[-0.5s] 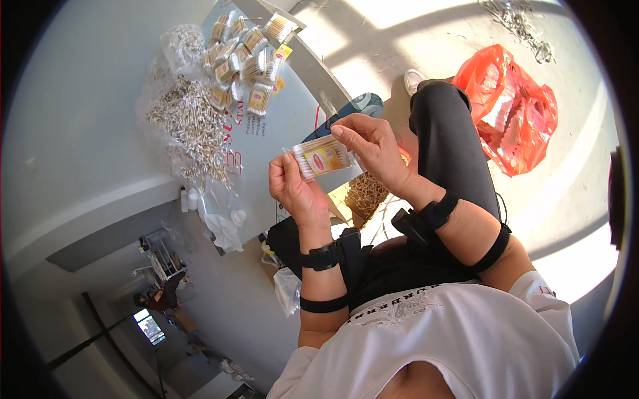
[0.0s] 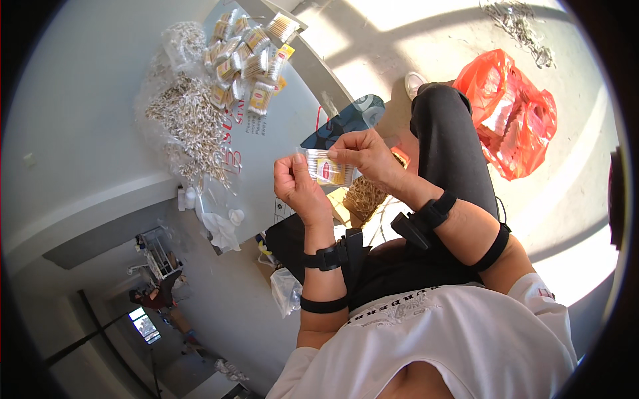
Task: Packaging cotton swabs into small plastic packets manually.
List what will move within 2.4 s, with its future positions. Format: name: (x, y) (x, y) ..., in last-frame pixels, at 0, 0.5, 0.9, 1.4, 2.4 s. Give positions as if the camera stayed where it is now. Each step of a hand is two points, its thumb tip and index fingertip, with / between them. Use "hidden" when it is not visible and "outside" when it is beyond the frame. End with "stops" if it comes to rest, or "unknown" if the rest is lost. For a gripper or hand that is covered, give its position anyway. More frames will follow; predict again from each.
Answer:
clear cotton swab packet with yellow label: (326, 168) (340, 176) (329, 153) (318, 145) (313, 145)
left hand: (294, 154)/(302, 160) (318, 157)/(316, 169) (291, 148)/(301, 158) (326, 157)/(295, 137) (309, 148)/(311, 139)
right hand: (327, 153)/(328, 158) (334, 171)/(339, 171) (337, 145)/(334, 144) (366, 107)/(367, 114) (330, 129)/(325, 117)

